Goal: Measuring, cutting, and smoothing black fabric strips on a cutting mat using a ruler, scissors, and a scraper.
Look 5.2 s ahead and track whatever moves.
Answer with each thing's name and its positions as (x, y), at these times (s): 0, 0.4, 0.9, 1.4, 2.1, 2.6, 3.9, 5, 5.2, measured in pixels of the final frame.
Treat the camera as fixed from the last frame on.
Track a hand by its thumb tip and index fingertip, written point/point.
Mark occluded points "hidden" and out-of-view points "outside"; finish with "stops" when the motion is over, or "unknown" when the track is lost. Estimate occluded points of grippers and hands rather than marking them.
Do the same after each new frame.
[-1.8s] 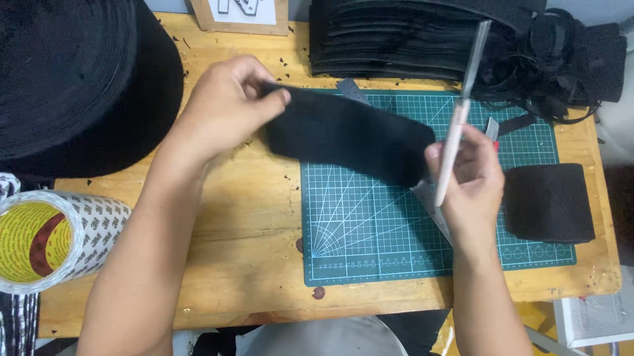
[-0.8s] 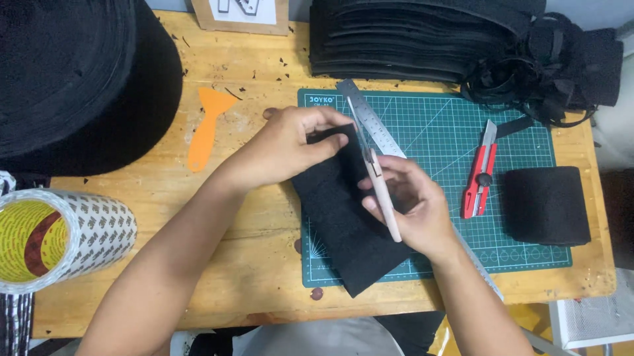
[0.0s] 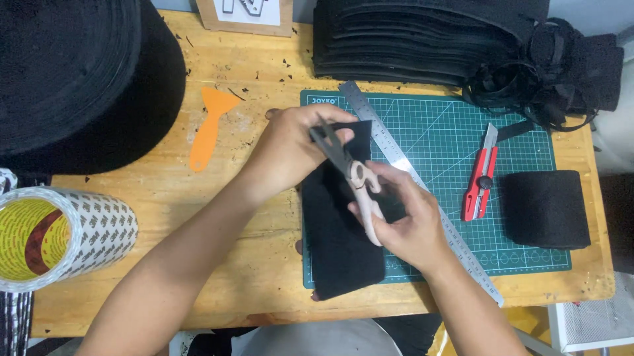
black fabric strip: (339, 213) (328, 215) (327, 206) (330, 205) (329, 206) (325, 207) (323, 216) stops
scissors with pale pink handles: (358, 178) (345, 185) (395, 155) (397, 157) (389, 159) (385, 159) (382, 167) stops
left hand: (350, 139)/(355, 123) (367, 135)/(367, 129) (362, 135)/(364, 120) (362, 135)/(365, 123) (363, 142)/(366, 127) (362, 145)/(367, 132) (364, 145)/(364, 135) (370, 146)/(368, 137) (370, 147)/(368, 138)
right hand: (351, 208)/(369, 163) (343, 215)/(357, 171) (385, 194)/(396, 153) (386, 194)/(405, 146) (383, 196)/(403, 145) (382, 197)/(397, 149) (381, 205)/(380, 165) (374, 201)/(382, 159) (373, 201)/(382, 159)

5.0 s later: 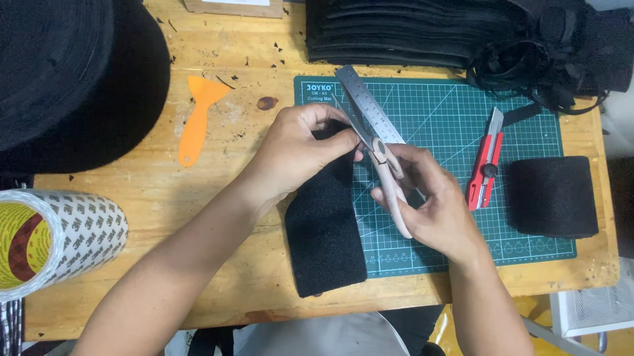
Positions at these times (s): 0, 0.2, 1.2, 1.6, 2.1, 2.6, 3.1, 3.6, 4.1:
black fabric strip: (323, 210) (322, 210) (318, 211) (319, 209) (332, 208) (370, 194) (318, 195) (313, 204) (274, 163)
scissors with pale pink handles: (379, 154) (380, 155) (378, 157) (402, 132) (413, 136) (442, 121) (436, 126) (407, 139) (400, 144)
left hand: (370, 136)/(367, 126) (370, 137)/(367, 127) (365, 139)/(363, 130) (360, 143)/(365, 129) (351, 125)/(362, 110) (351, 129)/(342, 108) (356, 125)/(359, 110) (363, 155)/(361, 131) (364, 136)/(367, 128)
right hand: (374, 194)/(382, 149) (374, 194)/(383, 149) (371, 196)/(375, 152) (395, 170)/(394, 148) (393, 180)/(396, 140) (406, 160)/(436, 122) (399, 169)/(430, 127) (383, 180)/(408, 136) (378, 186)/(392, 144)

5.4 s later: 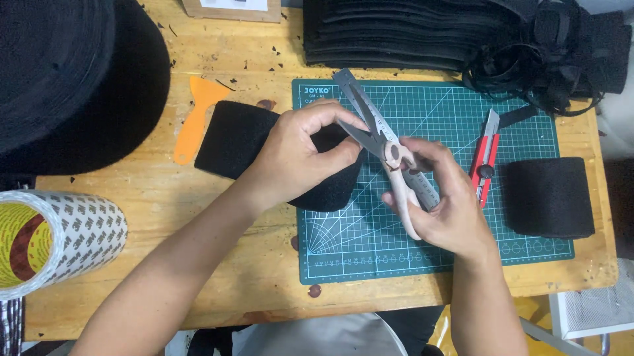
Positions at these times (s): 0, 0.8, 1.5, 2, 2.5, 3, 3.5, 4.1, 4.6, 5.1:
black fabric strip: (267, 148) (267, 148) (262, 154) (261, 153) (259, 154) (260, 154) (258, 154) (260, 155) (257, 153) (282, 163)
scissors with pale pink handles: (393, 155) (392, 156) (386, 166) (383, 165) (381, 164) (380, 165) (379, 165) (379, 167) (390, 143) (408, 136)
right hand: (385, 194)/(404, 139) (385, 196)/(400, 145) (390, 206)/(378, 168) (384, 205)/(378, 164) (382, 206)/(378, 165) (380, 204)/(377, 167) (380, 204)/(376, 164) (380, 204)/(371, 168) (389, 187)/(385, 161) (397, 172)/(405, 140)

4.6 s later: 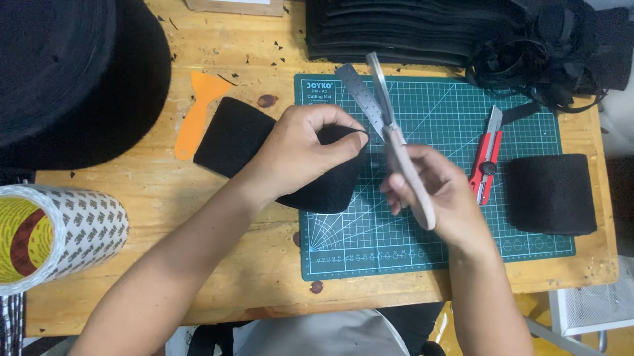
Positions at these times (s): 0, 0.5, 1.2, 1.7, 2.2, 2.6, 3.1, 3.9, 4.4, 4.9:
black fabric strip: (260, 148) (285, 158) (281, 159) (284, 172) (297, 183) (299, 164) (309, 155) (319, 155) (332, 145) (349, 179)
scissors with pale pink handles: (393, 138) (411, 131) (429, 127) (435, 138) (420, 122) stops
left hand: (365, 136)/(370, 130) (366, 130)/(374, 118) (365, 126)/(369, 108) (363, 126)/(375, 109) (344, 100)/(348, 82) (316, 76)/(319, 63) (316, 74)/(321, 63) (318, 73)/(320, 54) (317, 70)/(320, 50) (327, 92)/(324, 67)
right hand: (392, 183)/(388, 157) (400, 168)/(408, 136) (412, 164)/(441, 131) (443, 175)/(459, 142) (432, 149)/(440, 115) (434, 149)/(440, 118) (391, 153)/(357, 119) (390, 131)/(375, 104) (400, 120)/(357, 116) (378, 200)/(384, 173)

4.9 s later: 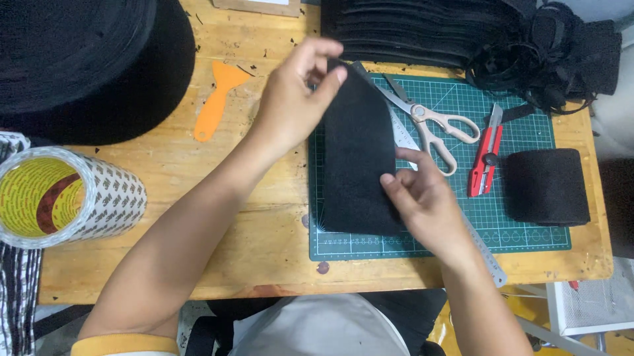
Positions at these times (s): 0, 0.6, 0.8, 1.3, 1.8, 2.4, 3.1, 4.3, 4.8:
black fabric strip: (359, 158) (347, 170) stops
left hand: (342, 75)/(341, 52) (328, 113)/(331, 93) (329, 111)/(327, 95) (359, 148)/(361, 119) (360, 146)/(363, 112) (363, 144)/(367, 110) (354, 140)/(360, 108) (346, 141)/(349, 99) (346, 136)/(332, 87)
right hand: (386, 180)/(390, 156) (348, 215)/(345, 190) (349, 215)/(344, 190) (350, 220)/(347, 196) (352, 221)/(346, 205) (347, 237)/(325, 227) (343, 244)/(324, 228) (332, 201)/(347, 183) (345, 286)/(367, 265)

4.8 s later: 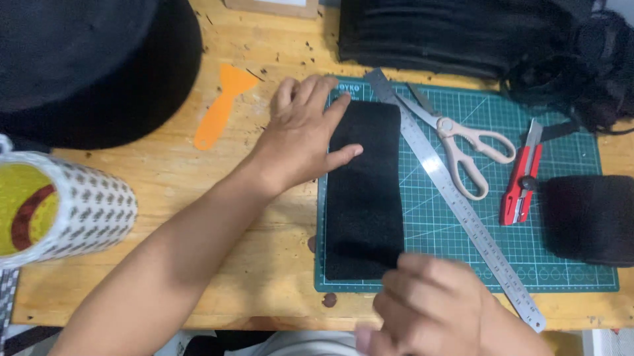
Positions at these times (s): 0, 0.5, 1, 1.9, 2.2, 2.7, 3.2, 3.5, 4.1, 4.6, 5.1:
black fabric strip: (365, 190) (365, 190) (365, 190) (361, 192) (361, 197) (362, 196) (362, 199) (362, 201) (352, 224) (358, 223) (359, 197)
left hand: (361, 149)/(347, 94) (361, 149)/(339, 91) (359, 151)/(340, 105) (364, 130)/(357, 79) (365, 129)/(364, 102) (360, 121)/(356, 100) (359, 120)/(354, 106) (354, 123)/(351, 110) (379, 157)/(376, 143) (377, 141)/(383, 115) (352, 118)/(355, 101)
right hand: (354, 333)/(381, 306) (403, 319)/(405, 325) (387, 328)/(402, 328) (415, 141)/(426, 124) (419, 136)/(442, 116) (420, 137)/(443, 120) (422, 136)/(443, 132) (421, 135)/(438, 135) (387, 159)/(402, 153) (401, 148)/(411, 145) (389, 157)/(406, 129)

